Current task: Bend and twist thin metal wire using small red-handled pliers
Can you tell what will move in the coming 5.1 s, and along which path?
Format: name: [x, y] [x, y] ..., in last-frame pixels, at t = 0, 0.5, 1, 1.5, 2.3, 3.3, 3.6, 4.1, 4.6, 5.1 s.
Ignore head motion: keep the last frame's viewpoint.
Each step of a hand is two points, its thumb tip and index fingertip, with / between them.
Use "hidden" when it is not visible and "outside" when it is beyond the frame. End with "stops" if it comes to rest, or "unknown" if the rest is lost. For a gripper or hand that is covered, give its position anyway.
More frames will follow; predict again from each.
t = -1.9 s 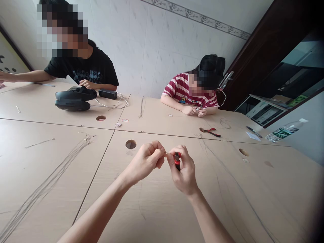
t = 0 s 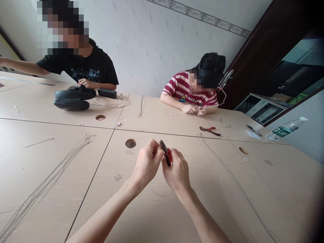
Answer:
small red-handled pliers: [167, 154] [166, 153] [165, 155] [160, 158] [158, 161] [160, 160] stops
thin metal wire: [152, 190] [153, 191] [155, 197] [155, 201] [155, 205] [153, 205] [153, 205] [154, 206] [156, 204] [156, 204]
left hand: [160, 150]/[158, 154] [160, 150]/[159, 156] [157, 152]/[146, 157] [153, 158]/[140, 165] [150, 162]/[138, 167] [146, 156]/[143, 162] [148, 158]/[144, 164] [148, 158]/[146, 164] [147, 159]/[148, 161] [150, 159]/[150, 164]
right hand: [167, 158]/[168, 162] [165, 156]/[168, 164] [165, 157]/[166, 162] [161, 161]/[160, 165] [158, 163]/[160, 168] [152, 161]/[151, 163] [152, 160]/[154, 166] stops

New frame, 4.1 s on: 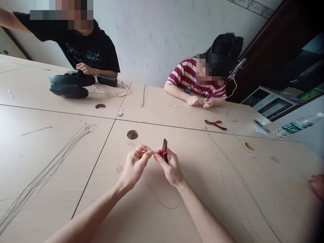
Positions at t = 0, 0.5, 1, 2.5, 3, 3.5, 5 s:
small red-handled pliers: [165, 152] [165, 152] [164, 152] [169, 150] [167, 150] [167, 151] [161, 139]
thin metal wire: [157, 200] [159, 197] [159, 197] [129, 181] [117, 209] [118, 205] [139, 135]
right hand: [155, 154]/[158, 158] [156, 154]/[159, 160] [155, 154]/[158, 160] [161, 150]/[162, 155] [160, 151]/[161, 156] [158, 153]/[161, 158] [154, 138]/[156, 142]

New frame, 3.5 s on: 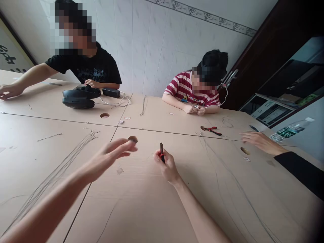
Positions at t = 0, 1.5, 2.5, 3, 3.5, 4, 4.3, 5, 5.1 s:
small red-handled pliers: [162, 154] [155, 141] [175, 136] [176, 134] [176, 134] [167, 146] [170, 148] [173, 145] [173, 145]
thin metal wire: [117, 201] [137, 138] [121, 186] [136, 172] [145, 175] [146, 133] [152, 139] [160, 139] [160, 139]
left hand: [134, 143]/[138, 143] [107, 113]/[119, 105] [159, 129]/[166, 150] [165, 137]/[169, 161] [160, 137]/[165, 171] [115, 114]/[127, 100] [149, 119]/[159, 128] [156, 137]/[155, 141] [157, 137]/[155, 141]
right hand: [154, 155]/[157, 160] [149, 140]/[151, 144] [165, 133]/[166, 139] [167, 130]/[168, 137] [168, 130]/[169, 138] [159, 140]/[159, 148] [162, 141]/[162, 149] [164, 139]/[165, 147] [164, 139]/[165, 147]

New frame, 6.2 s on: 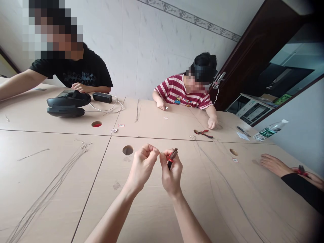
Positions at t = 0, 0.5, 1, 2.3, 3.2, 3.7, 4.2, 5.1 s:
small red-handled pliers: [172, 159] [171, 159] [168, 157] [160, 156] [161, 155] [161, 155] [158, 157] [156, 158]
thin metal wire: [159, 153] [159, 153] [156, 149] [156, 152] [157, 151] [158, 153] [155, 157] [153, 160]
left hand: [157, 150]/[154, 157] [156, 151]/[154, 157] [151, 147]/[150, 152] [154, 147]/[154, 153] [155, 147]/[155, 154] [157, 153]/[153, 161] [153, 155]/[142, 165] [152, 158]/[140, 167]
right hand: [162, 154]/[163, 161] [162, 154]/[163, 162] [161, 155]/[160, 154] [160, 160]/[158, 158] [159, 158]/[159, 164] [159, 156]/[160, 163] [155, 158]/[158, 166] [154, 161]/[156, 166]

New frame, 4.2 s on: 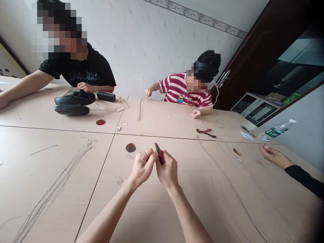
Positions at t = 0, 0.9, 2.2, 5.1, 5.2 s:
small red-handled pliers: [160, 155] [158, 155] [167, 155] [172, 160] [172, 160]
thin metal wire: [157, 154] [156, 157] [157, 154] [149, 177] [149, 176]
left hand: [156, 152]/[145, 161] [154, 155]/[143, 163] [154, 153]/[155, 158] unknown
right hand: [158, 155]/[161, 163] [156, 158]/[159, 163] [158, 154]/[160, 161] [165, 158]/[167, 165] [164, 158]/[166, 165]

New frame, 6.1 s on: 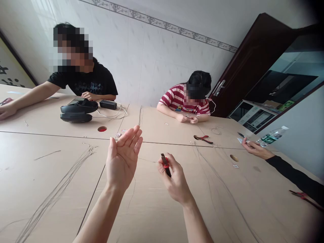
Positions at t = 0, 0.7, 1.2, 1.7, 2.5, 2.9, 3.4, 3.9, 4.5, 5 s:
small red-handled pliers: [166, 165] [174, 164] [168, 165] [164, 172] [169, 167] [166, 167] [165, 166] [166, 161] [155, 164] [157, 163]
thin metal wire: [142, 159] [143, 166] [141, 163] [136, 163] [158, 162] [156, 162] [155, 162] [148, 155] [145, 154] [150, 154]
left hand: [114, 136]/[133, 131] [156, 167]/[164, 206] [119, 168]/[143, 205] [103, 140]/[115, 128] [155, 154]/[158, 174] [152, 158]/[152, 167] [152, 157]/[152, 167] [144, 154]/[145, 159] [142, 150]/[141, 158] [149, 153]/[147, 163]
right hand: [159, 163]/[160, 168] [166, 160]/[167, 167] [161, 163]/[164, 170] [157, 169]/[158, 175] [161, 162]/[163, 168] [161, 163]/[161, 166] [160, 163]/[160, 167] [161, 161]/[160, 161] [157, 170]/[153, 167] [157, 169]/[155, 167]

